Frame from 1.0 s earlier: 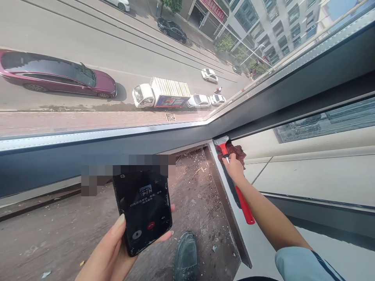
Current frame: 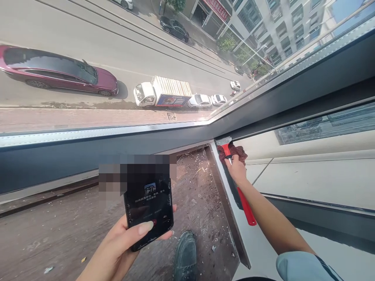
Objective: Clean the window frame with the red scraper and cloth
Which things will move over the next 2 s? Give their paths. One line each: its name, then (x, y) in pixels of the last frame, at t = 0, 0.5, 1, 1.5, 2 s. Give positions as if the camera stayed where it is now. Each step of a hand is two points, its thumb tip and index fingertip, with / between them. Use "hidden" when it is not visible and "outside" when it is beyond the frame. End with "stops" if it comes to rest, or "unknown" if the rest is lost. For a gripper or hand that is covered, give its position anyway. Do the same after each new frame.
left hand: (153, 215)/(161, 199) (155, 215)/(163, 201) (154, 214)/(160, 199) (154, 215)/(159, 197) (146, 230)/(161, 198)
right hand: (226, 159)/(232, 159) (225, 158)/(231, 157) (227, 159)/(233, 158) (228, 159)/(234, 158) (220, 172)/(225, 170)

